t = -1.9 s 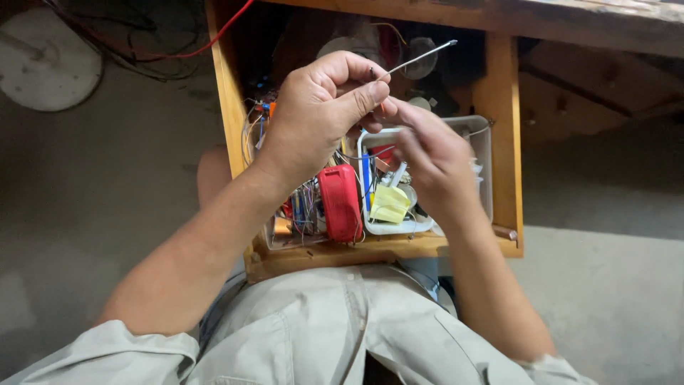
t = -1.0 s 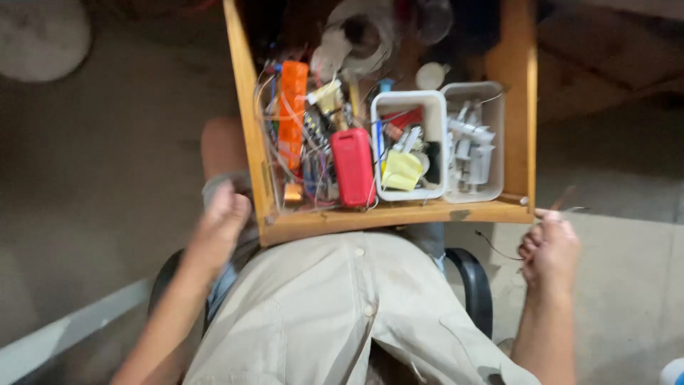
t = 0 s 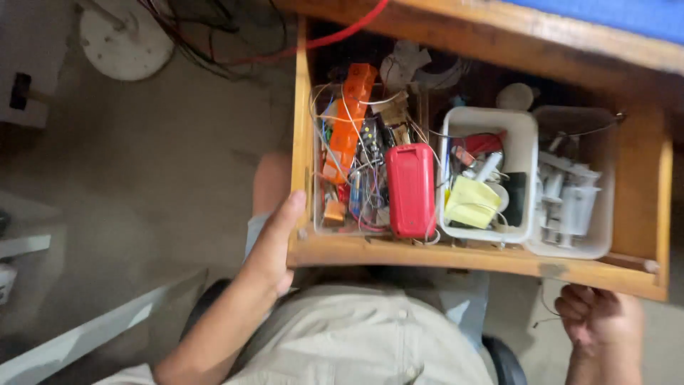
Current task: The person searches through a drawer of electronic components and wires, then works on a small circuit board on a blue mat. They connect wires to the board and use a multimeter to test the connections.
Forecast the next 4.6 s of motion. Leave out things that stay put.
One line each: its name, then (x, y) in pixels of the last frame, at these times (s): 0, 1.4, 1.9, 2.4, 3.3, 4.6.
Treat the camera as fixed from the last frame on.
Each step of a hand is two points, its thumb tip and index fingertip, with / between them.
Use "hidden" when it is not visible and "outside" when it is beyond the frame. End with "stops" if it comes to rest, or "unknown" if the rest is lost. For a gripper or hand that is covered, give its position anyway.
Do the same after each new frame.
left hand: (297, 193)/(325, 188) (508, 154)/(519, 101) outside outside outside outside
right hand: (590, 274)/(600, 282) outside outside outside outside outside

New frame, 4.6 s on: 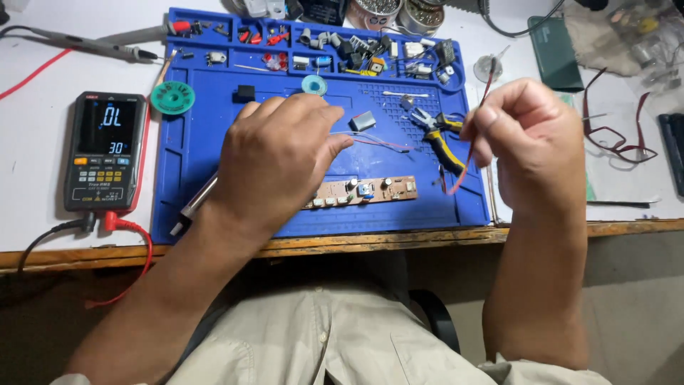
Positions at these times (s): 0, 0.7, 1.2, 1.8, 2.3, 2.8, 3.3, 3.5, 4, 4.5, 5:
red jumper wire: (476, 134) (450, 300) (487, 259) (470, 198) (456, 200) (442, 212) (467, 182) (455, 192) (443, 205) (443, 206) (439, 218)
red and white jumper wire pair: (369, 139) (345, 134) stops
left hand: (350, 147)/(338, 116) (409, 265)/(376, 265) (406, 247)/(389, 248) (355, 209)/(351, 187) (354, 203)/(344, 200) (353, 198)/(344, 201) (355, 204)/(346, 199) (354, 201)/(346, 198) stops
right hand: (478, 111)/(483, 121) (407, 255)/(400, 248) (410, 246)/(410, 240) (415, 194)/(414, 193) (414, 196)/(409, 192) (412, 199)/(410, 195) (413, 189)/(415, 194) (411, 181)/(409, 185) (410, 187)/(408, 188) (411, 185)/(410, 191) (406, 193)/(407, 191)

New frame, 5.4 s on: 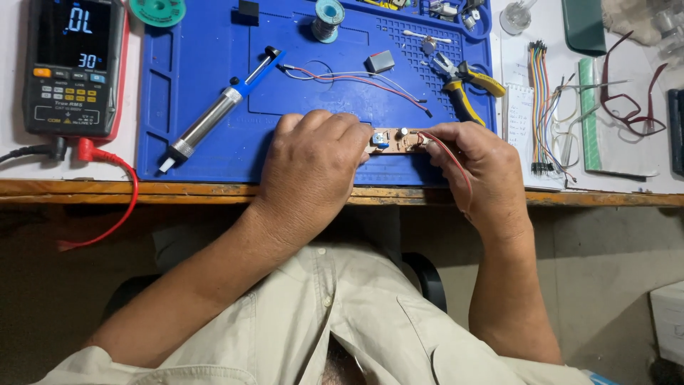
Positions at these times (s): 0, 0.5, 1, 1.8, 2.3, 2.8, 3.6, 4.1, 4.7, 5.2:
long brown circuit board: (373, 140) (376, 141) (372, 139) (399, 145) (374, 131) (375, 124) (375, 118) stops
red jumper wire: (455, 161) (451, 170) (458, 125) (420, 78) (455, 141) (439, 145) (401, 168) (424, 127) stops
left hand: (369, 155)/(362, 145) (369, 152)/(363, 145) (367, 145)/(360, 145) (395, 160)/(395, 141) (379, 160)/(392, 159) (381, 198)/(388, 152) (386, 199)/(391, 151) stops
right hand: (431, 142)/(425, 136) (424, 145)/(423, 141) (440, 138)/(430, 133) (420, 153)/(421, 140) (379, 197)/(397, 179) (401, 188)/(405, 170) (404, 163)/(410, 168) stops

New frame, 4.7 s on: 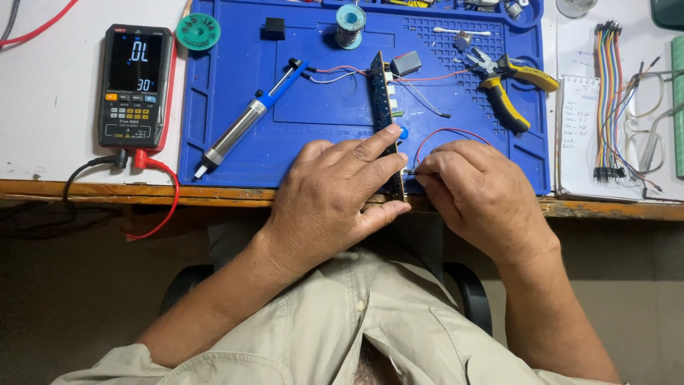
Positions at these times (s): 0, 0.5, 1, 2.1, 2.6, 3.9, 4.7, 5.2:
long brown circuit board: (387, 122) (387, 121) (386, 121) (385, 120) (388, 106) (390, 135) (377, 145) (374, 147)
red jumper wire: (449, 129) (449, 130) (457, 141) (480, 96) (469, 99) (505, 129) (481, 140) (470, 155)
left hand: (406, 206)/(403, 158) (406, 207)/(403, 158) (407, 208)/(401, 160) (413, 176)/(403, 153) (417, 154)/(407, 151) (361, 152)/(368, 112) (353, 177)/(360, 141) (495, 212)/(491, 186)
right hand: (424, 172)/(429, 171) (423, 172)/(427, 172) (419, 172)/(425, 174) (439, 159)/(438, 147) (441, 146)/(442, 163) (453, 175)/(458, 144) (528, 183)/(527, 173) (505, 201)/(499, 197)

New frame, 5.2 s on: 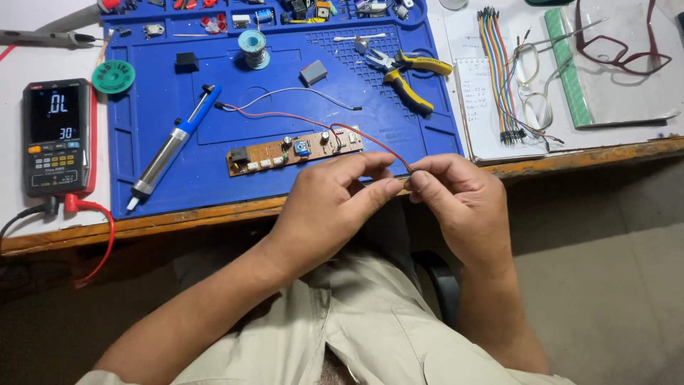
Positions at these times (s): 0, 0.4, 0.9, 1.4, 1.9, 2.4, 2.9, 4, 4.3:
red jumper wire: (369, 138) (366, 143) (364, 134) (365, 152) stops
orange and grey jumper wire pair: hidden hidden hidden (521, 96) (521, 96) (526, 60) outside (522, 86) (519, 87)
left hand: (398, 184)/(398, 163) (407, 172)/(409, 177) (404, 166)/(406, 179) (362, 209)/(366, 183) (353, 223)/(361, 202) (354, 220)/(364, 200) (354, 217)/(365, 203) (351, 220)/(362, 206) (349, 221)/(359, 206)
right hand: (416, 175)/(412, 172) (415, 177)/(412, 174) (416, 177)/(409, 174) (557, 172)/(561, 156) (581, 74)/(581, 65) (531, 10)/(539, 27) outside (516, 59)/(536, 71) (510, 63)/(526, 64)

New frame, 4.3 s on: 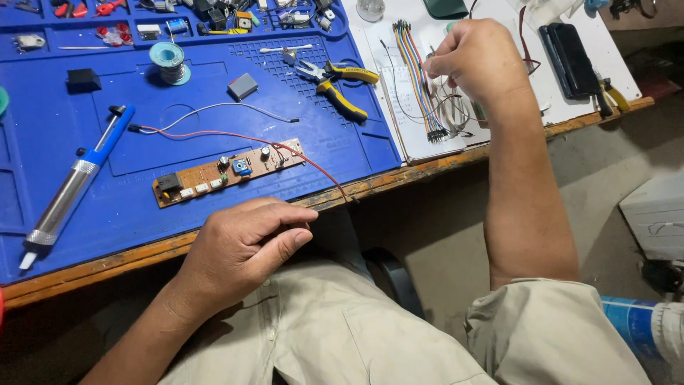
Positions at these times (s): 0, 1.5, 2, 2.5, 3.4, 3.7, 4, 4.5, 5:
red jumper wire: (312, 163) (312, 163) (310, 149) (308, 134) (310, 138) (309, 143) (307, 151) (304, 136) (304, 132)
orange and grey jumper wire pair: (436, 91) hidden (407, 229) (369, 254) (368, 248) (367, 243) (363, 249) (374, 235) (357, 238)
left hand: (306, 235)/(314, 219) (300, 229)/(309, 213) (351, 199)/(351, 190) (351, 184)/(348, 192) (348, 191)/(351, 193) (346, 196)/(350, 196) (348, 195)/(351, 197) (343, 178)/(347, 183) (341, 181)/(339, 171)

